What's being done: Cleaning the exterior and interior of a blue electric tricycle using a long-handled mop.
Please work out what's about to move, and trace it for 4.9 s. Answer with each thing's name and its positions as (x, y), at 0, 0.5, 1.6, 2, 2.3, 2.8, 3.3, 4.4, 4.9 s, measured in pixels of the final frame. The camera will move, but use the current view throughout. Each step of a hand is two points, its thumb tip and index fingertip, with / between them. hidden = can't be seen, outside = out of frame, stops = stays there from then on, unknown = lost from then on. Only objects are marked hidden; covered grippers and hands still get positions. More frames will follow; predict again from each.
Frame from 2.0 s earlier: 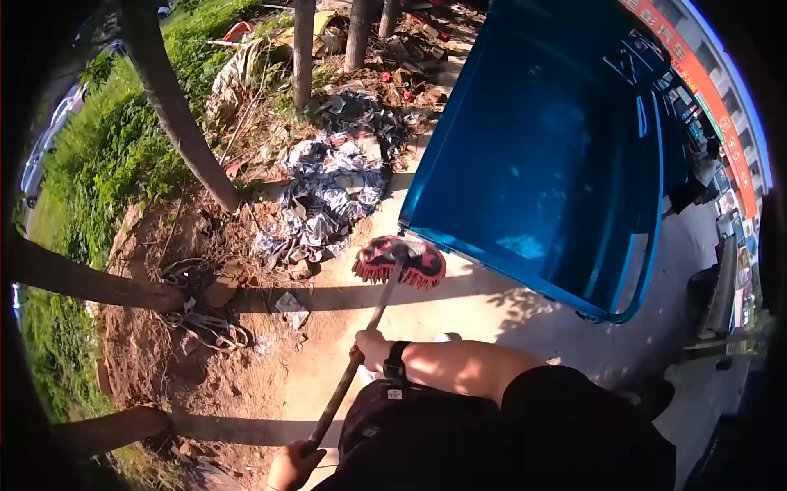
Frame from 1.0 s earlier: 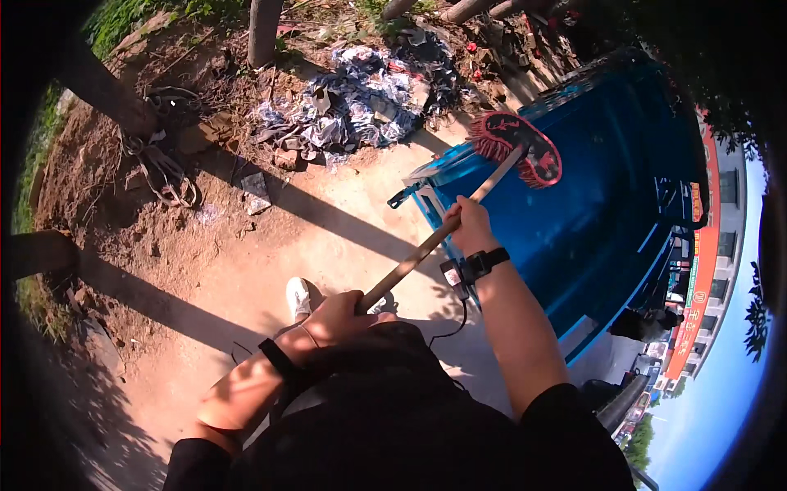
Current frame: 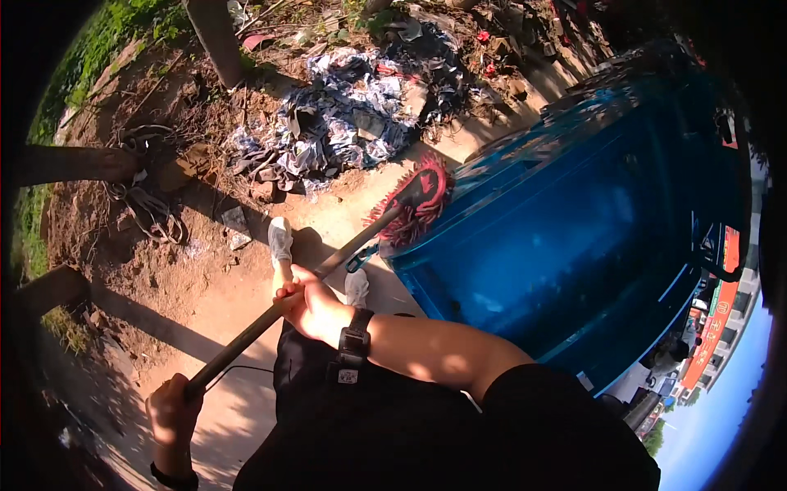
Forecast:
long-handled red mop: (338, 259) (349, 172) (365, 174) (380, 173) (427, 150) (356, 134) (417, 135) (523, 72) (576, 54)
left hand: (195, 387)/(185, 392) (180, 154)/(177, 140) (178, 142)/(195, 122) (183, 138)/(200, 115) (237, 177)/(244, 155) (163, 191)/(173, 178) (219, 146)/(225, 140) (380, 12)/(372, 12) outside
right hand: (297, 264)/(298, 279) (335, 168)/(328, 175) (362, 167)/(355, 188) (363, 164)/(360, 179) (404, 143)/(404, 154) (319, 130)/(315, 136) (379, 118)/(371, 124) (505, 50)/(502, 53) (559, 33)/(557, 33)

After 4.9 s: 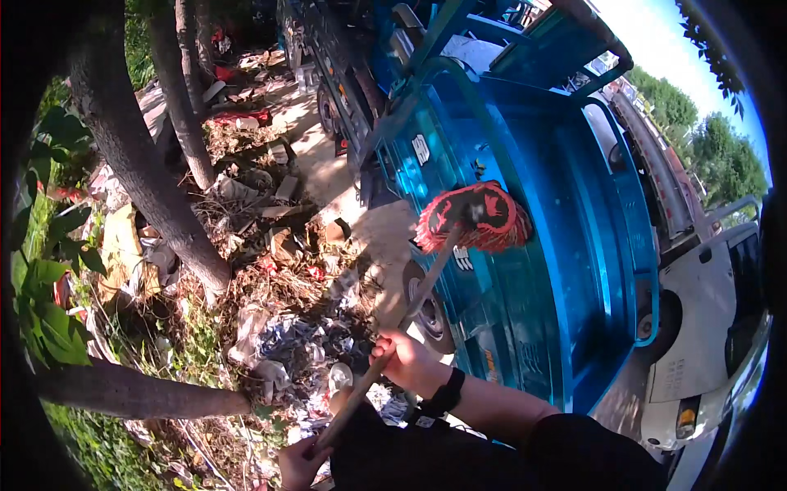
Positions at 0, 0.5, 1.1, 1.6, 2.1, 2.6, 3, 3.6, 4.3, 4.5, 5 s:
long-handled red mop: (416, 303) (385, 169) (421, 128) (412, 139) (352, 200) (347, 210) (399, 163) (425, 279) (381, 181) (380, 184) (376, 174)
left hand: (331, 449)/(321, 438) (287, 359)/(278, 331) (276, 264)/(281, 233) (250, 277)/(246, 238) (262, 359)/(250, 329) (286, 394)/(277, 382) (338, 333)/(322, 331) (273, 407)/(264, 403) (334, 324)/(325, 328) (337, 325)/(324, 332) (320, 340)/(307, 345)
right hand: (384, 328)/(390, 337) (363, 173)/(379, 199) (411, 129)/(421, 156) (390, 149)/(406, 168) (338, 218)/(339, 222) (317, 255)/(319, 254) (377, 180)/(379, 182) (379, 289)/(372, 301) (370, 180)/(385, 189) (370, 177)/(383, 184) (351, 187)/(358, 194)

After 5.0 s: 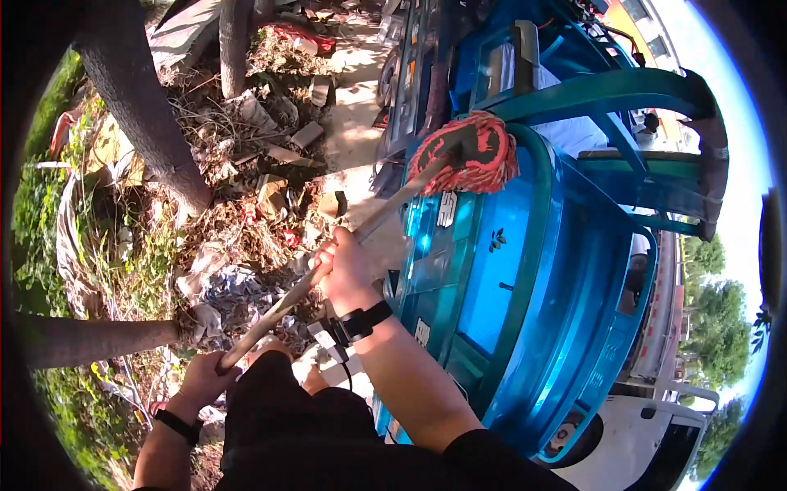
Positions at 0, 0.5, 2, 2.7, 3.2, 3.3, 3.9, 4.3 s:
long-handled red mop: (369, 226) (364, 220) (306, 330) (340, 398) (430, 326) (426, 330) (408, 479) (387, 489)
left hand: (238, 376)/(226, 371) (237, 343)/(223, 343) (160, 295)/(158, 285) (260, 338)/(250, 312) unknown
right hand: (332, 229)/(335, 244) (336, 217)/(339, 229) (299, 315)/(295, 320) (338, 376)/(333, 376) (416, 270)/(399, 268) (409, 269)/(392, 268) (409, 460)/(398, 448) (396, 481)/(386, 486)

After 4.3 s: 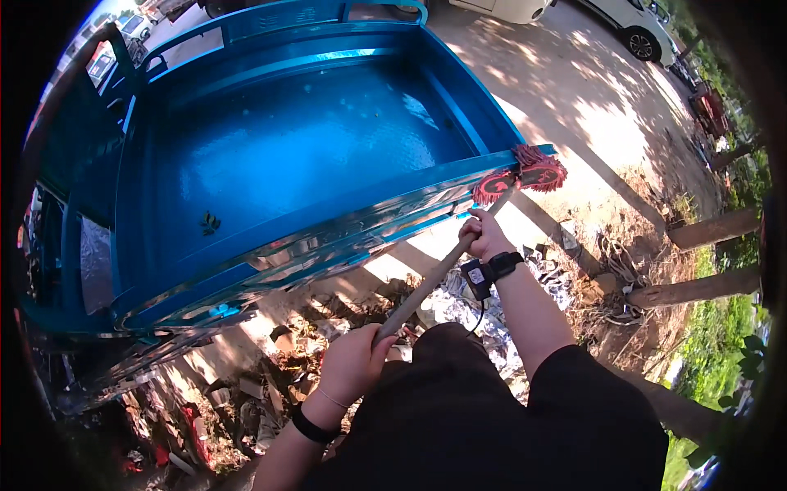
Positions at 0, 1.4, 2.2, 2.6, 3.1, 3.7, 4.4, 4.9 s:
long-handled red mop: (465, 243) (260, 348) (526, 213) (497, 234) (358, 329) (226, 447) (226, 421) (200, 418)
left hand: (392, 341)/(382, 334) outside/(196, 490) (487, 271)/(479, 272) (460, 283)/(456, 290) (326, 414)/(318, 401) outside (275, 467)/(283, 466) (246, 451)/(255, 448)
right hand: (471, 210)/(480, 221) (226, 376)/(231, 381) (511, 208)/(511, 211) (494, 227)/(496, 234) (371, 311)/(374, 311) (245, 438)/(248, 440) (243, 419)/(243, 418) (214, 422)/(213, 419)

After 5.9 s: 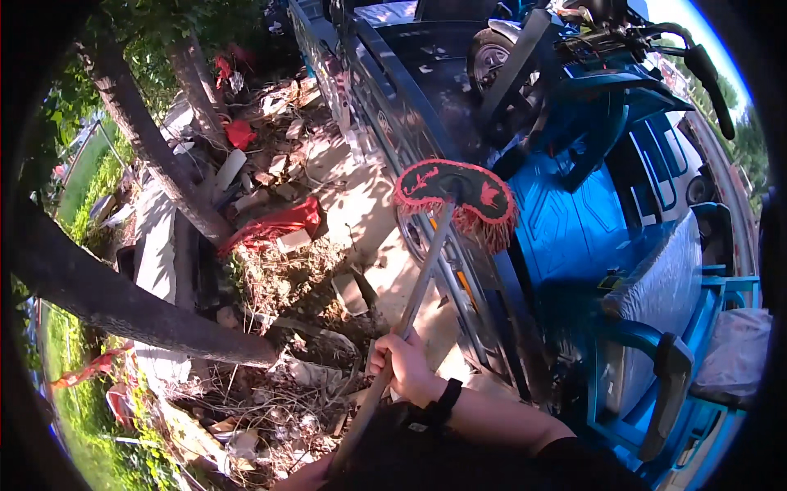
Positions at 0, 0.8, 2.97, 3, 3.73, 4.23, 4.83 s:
long-handled red mop: (416, 301) (355, 177) (295, 88) (296, 89) (292, 99) (293, 73) (298, 30)
left hand: (345, 481)/(346, 460) (330, 347)/(324, 340) (234, 165)/(231, 167) (233, 165)/(231, 167) (218, 157)/(213, 157) (173, 109)/(169, 103) (201, 10)/(197, 6)
right hand: (378, 343)/(390, 338) (337, 189)/(348, 194) (279, 94)/(282, 97) (278, 96)/(281, 99) (258, 99)/(255, 106) (270, 60)/(264, 65) (318, 40)/(306, 40)

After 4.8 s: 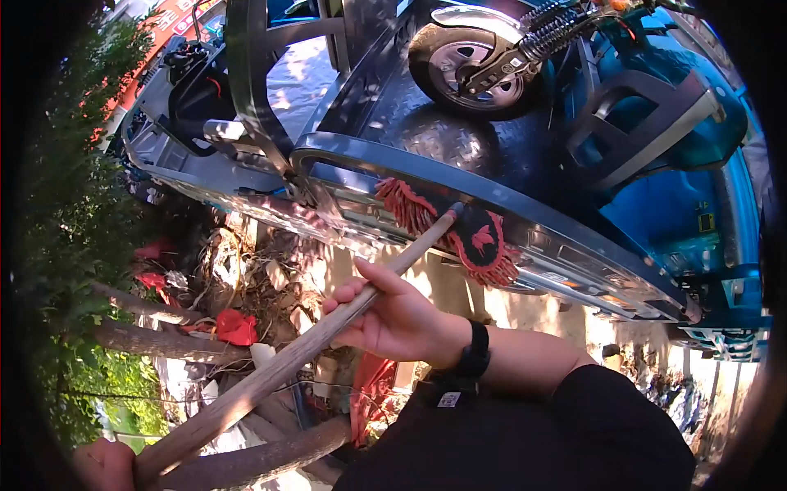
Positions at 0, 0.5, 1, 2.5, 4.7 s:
long-handled red mop: (357, 304) (297, 314) (276, 281) (256, 281) (576, 270)
left hand: (141, 457)/(136, 474) (142, 473)/(134, 477) (114, 420)/(92, 401) (131, 420)/(122, 402) (202, 258)/(227, 261)
right hand: (364, 260)/(363, 289) (308, 269)/(322, 283) (314, 231)/(314, 251) (260, 257)/(264, 268) (555, 230)/(546, 250)

